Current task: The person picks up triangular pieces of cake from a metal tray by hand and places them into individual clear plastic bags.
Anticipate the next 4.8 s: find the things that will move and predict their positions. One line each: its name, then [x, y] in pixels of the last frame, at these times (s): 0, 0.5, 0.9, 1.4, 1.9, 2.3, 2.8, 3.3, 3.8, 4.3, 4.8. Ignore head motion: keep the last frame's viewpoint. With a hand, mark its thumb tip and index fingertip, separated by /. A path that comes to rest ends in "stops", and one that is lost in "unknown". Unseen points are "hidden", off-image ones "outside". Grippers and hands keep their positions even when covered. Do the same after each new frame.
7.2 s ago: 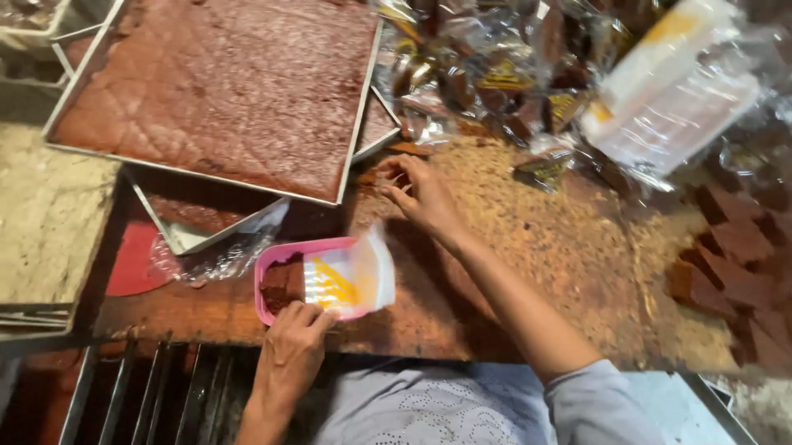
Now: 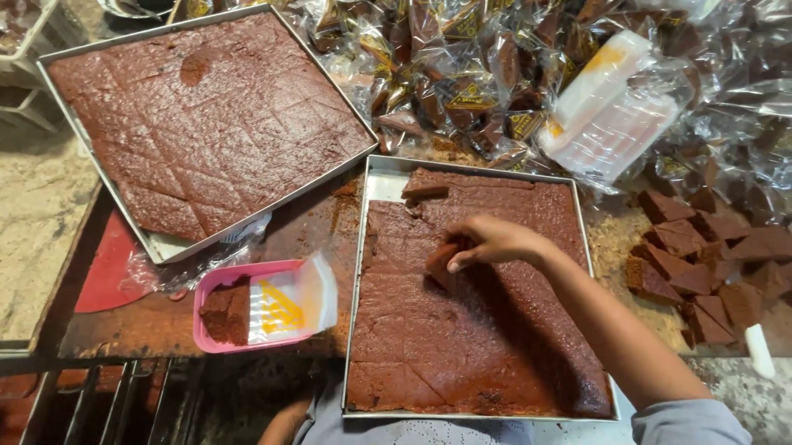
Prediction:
triangular chocolate cake piece: [442, 263] [440, 270] [440, 270] [445, 269] [452, 307] [457, 302] [461, 294] [429, 350] [419, 297] hidden hidden
triangular chocolate cake piece: [424, 187] [424, 187] [424, 187] [424, 187] [424, 187] [424, 187] [424, 187] [424, 187] [424, 187] [425, 191] [436, 251]
clear plastic bag with yellow label: hidden hidden hidden hidden hidden hidden [295, 306] [361, 298] [419, 293] hidden hidden
clear plastic bag with yellow label: hidden hidden hidden hidden hidden hidden hidden hidden [292, 315] [292, 303] [308, 301]
right hand: [448, 262]/[445, 251] [764, 14]/[741, 21] outside [436, 296]/[451, 265] [447, 324]/[463, 272] [448, 331]/[470, 278] [462, 327]/[474, 310] [447, 384]/[441, 357] [435, 347]/[427, 324] [441, 204]/[424, 172] [446, 257]/[441, 231]

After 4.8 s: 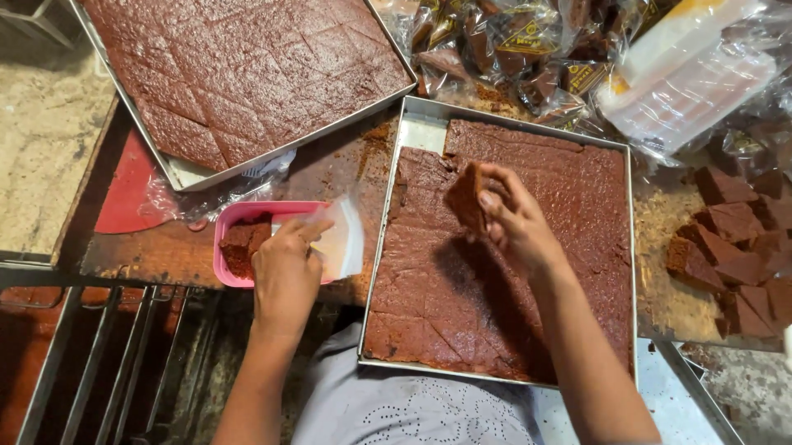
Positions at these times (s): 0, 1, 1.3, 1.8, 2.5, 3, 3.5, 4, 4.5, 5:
triangular chocolate cake piece: [468, 199] [490, 168] hidden hidden hidden hidden hidden hidden hidden hidden
triangular chocolate cake piece: hidden hidden [424, 156] [447, 201] [439, 221] hidden hidden hidden hidden hidden
triangular chocolate cake piece: hidden hidden hidden hidden hidden [442, 209] [440, 228] [437, 205] hidden hidden
triangular chocolate cake piece: hidden hidden hidden hidden hidden hidden hidden hidden [411, 198] [462, 244]
clear plastic bag with yellow label: [327, 237] [497, 165] hidden hidden hidden hidden hidden hidden hidden hidden
clear plastic bag with yellow label: hidden hidden [310, 237] [323, 239] [424, 218] hidden hidden hidden hidden hidden
clear plastic bag with yellow label: hidden hidden hidden hidden [305, 247] [308, 235] [320, 233] [434, 220] hidden hidden
clear plastic bag with yellow label: hidden hidden hidden hidden hidden hidden hidden [308, 248] [310, 237] [342, 216]
left hand: [313, 247]/[332, 229] [373, 236]/[378, 201] [333, 245]/[338, 223] [325, 246]/[329, 236] [440, 279]/[465, 248] [339, 253]/[343, 213] [339, 250]/[354, 228] [452, 278]/[489, 251] [331, 249]/[338, 228] [355, 251]/[373, 213]
right hand: [482, 204]/[477, 176] [535, 175]/[522, 165] [417, 154]/[422, 139] [465, 204]/[482, 189] [453, 255]/[476, 232] [448, 204]/[465, 180] [451, 259]/[450, 228] [448, 241]/[454, 198] [408, 210]/[419, 187] [480, 250]/[472, 223]

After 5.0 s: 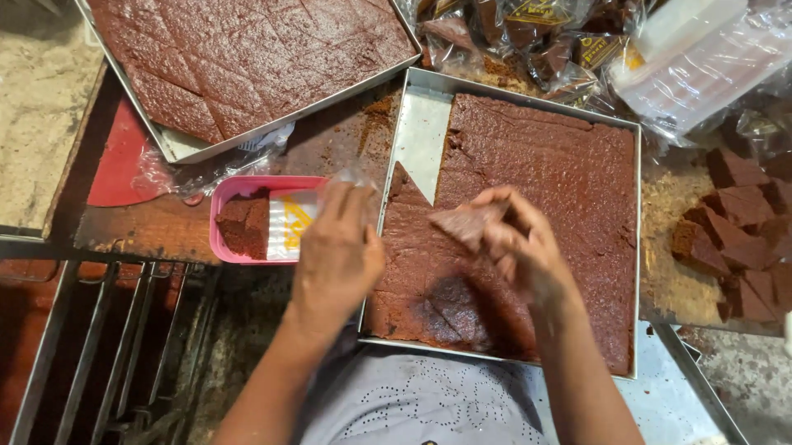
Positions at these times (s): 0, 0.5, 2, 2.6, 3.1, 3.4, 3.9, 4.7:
triangular chocolate cake piece: [468, 224] [412, 204] hidden hidden hidden hidden hidden hidden
triangular chocolate cake piece: [403, 190] hidden [433, 257] hidden hidden hidden hidden hidden
triangular chocolate cake piece: hidden hidden [411, 218] [411, 218] [426, 218] [487, 229] [514, 221] [504, 273]
triangular chocolate cake piece: hidden hidden hidden hidden hidden [457, 238] [462, 216] [462, 216]
clear plastic bag with yellow label: [344, 192] [422, 198] hidden hidden hidden hidden hidden hidden
clear plastic bag with yellow label: hidden [312, 220] [349, 199] hidden hidden hidden hidden hidden
clear plastic bag with yellow label: hidden hidden hidden hidden [320, 213] [327, 215] [364, 176] [484, 254]
left hand: [358, 229]/[376, 190] [451, 269]/[490, 208] [368, 240]/[385, 182] [366, 218]/[350, 164] [330, 219]/[333, 210] [340, 225]/[337, 216] [370, 214]/[393, 171] [487, 281]/[518, 246]
right hand: [487, 229]/[479, 202] [432, 264]/[430, 244] [448, 278]/[438, 233] [629, 58]/[623, 29] [434, 235]/[441, 214] [473, 237]/[478, 225] [515, 246]/[508, 223] [484, 327]/[464, 301]

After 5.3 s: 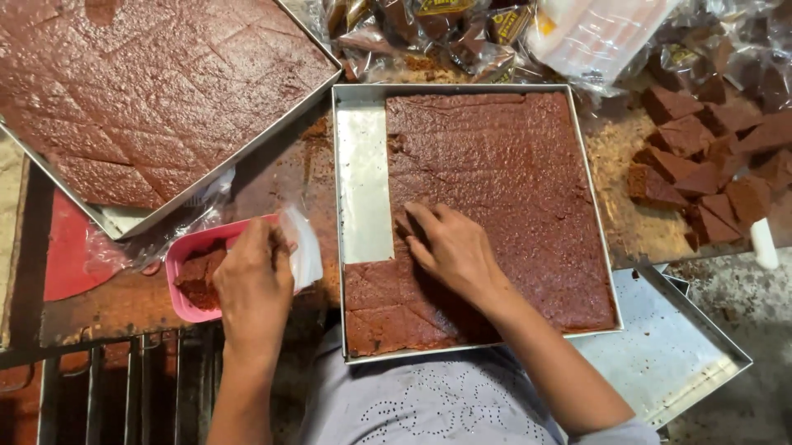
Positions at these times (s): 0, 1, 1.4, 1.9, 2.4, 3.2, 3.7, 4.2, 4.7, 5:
triangular chocolate cake piece: [412, 222] [416, 203] hidden hidden hidden hidden hidden hidden hidden hidden
triangular chocolate cake piece: [375, 278] [375, 278] [375, 278] [394, 256] [461, 234] hidden hidden hidden hidden hidden
triangular chocolate cake piece: hidden hidden hidden [379, 262] [393, 234] [393, 234] [411, 243] [448, 243] [408, 210] hidden
clear plastic bag with yellow label: [282, 251] [424, 217] hidden hidden hidden hidden hidden hidden hidden hidden
clear plastic bag with yellow label: hidden [277, 259] [278, 254] [288, 251] [305, 235] hidden hidden hidden hidden hidden
clear plastic bag with yellow label: hidden hidden hidden hidden hidden [285, 251] [289, 252] [282, 243] [415, 222] hidden
left hand: [292, 250]/[282, 241] [434, 285]/[449, 243] [301, 248]/[277, 206] [287, 258]/[286, 244] [316, 261]/[330, 219] [296, 242]/[276, 198] [300, 248]/[284, 245] [292, 257]/[298, 235] [430, 275]/[445, 248] [308, 246]/[308, 208]
right hand: [412, 245]/[412, 209] [432, 241]/[440, 212] [432, 156]/[434, 141] [401, 277]/[403, 249] [471, 221]/[464, 215] [487, 126]/[510, 88] [391, 258]/[398, 229] [458, 268]/[442, 227] [418, 235]/[436, 207] [534, 105]/[589, 57]

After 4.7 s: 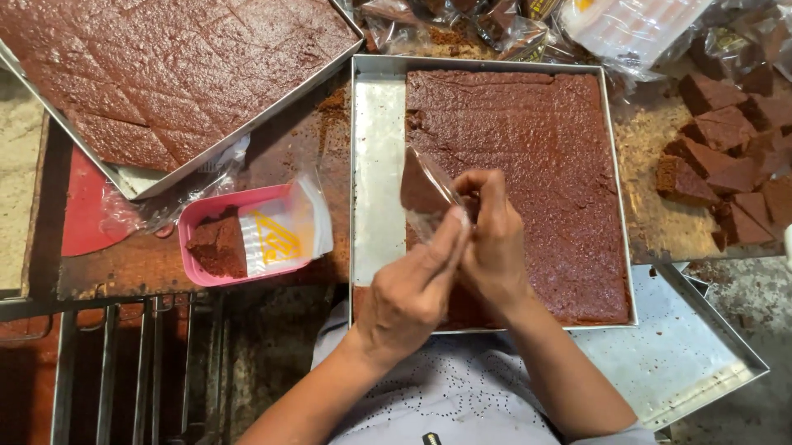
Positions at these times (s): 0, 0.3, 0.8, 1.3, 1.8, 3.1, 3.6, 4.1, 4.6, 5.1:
triangular chocolate cake piece: [386, 302] [386, 302] [375, 301] [487, 226] [493, 216] hidden hidden hidden hidden hidden
triangular chocolate cake piece: hidden [366, 316] [367, 313] [471, 246] [495, 252] [493, 222] [443, 253] hidden hidden hidden
triangular chocolate cake piece: hidden hidden hidden hidden hidden hidden hidden [433, 306] [424, 282] [509, 211]
clear plastic bag with yellow label: [280, 234] [286, 226] [304, 218] [300, 231] [330, 168] hidden hidden hidden hidden hidden
clear plastic bag with yellow label: hidden hidden hidden hidden [277, 236] [300, 225] [420, 219] hidden hidden hidden
clear plastic bag with yellow label: hidden hidden hidden hidden hidden hidden [284, 233] [296, 219] [297, 218] [297, 211]
left hand: [446, 256]/[464, 228] [322, 219]/[324, 180] [317, 217]/[298, 216] [284, 238]/[310, 225] [363, 232]/[370, 167] [302, 239]/[301, 219] [413, 255]/[422, 202] [307, 217]/[303, 166] [317, 221]/[296, 220] [303, 230]/[319, 198]
right hand: [435, 215]/[456, 186] [572, 80]/[635, 33] [367, 334]/[371, 290] [483, 240]/[485, 209] [518, 237]/[507, 194] [485, 247]/[500, 197] [444, 262]/[447, 230] [605, 56]/outside [455, 315]/[423, 295] [521, 220]/[508, 169]

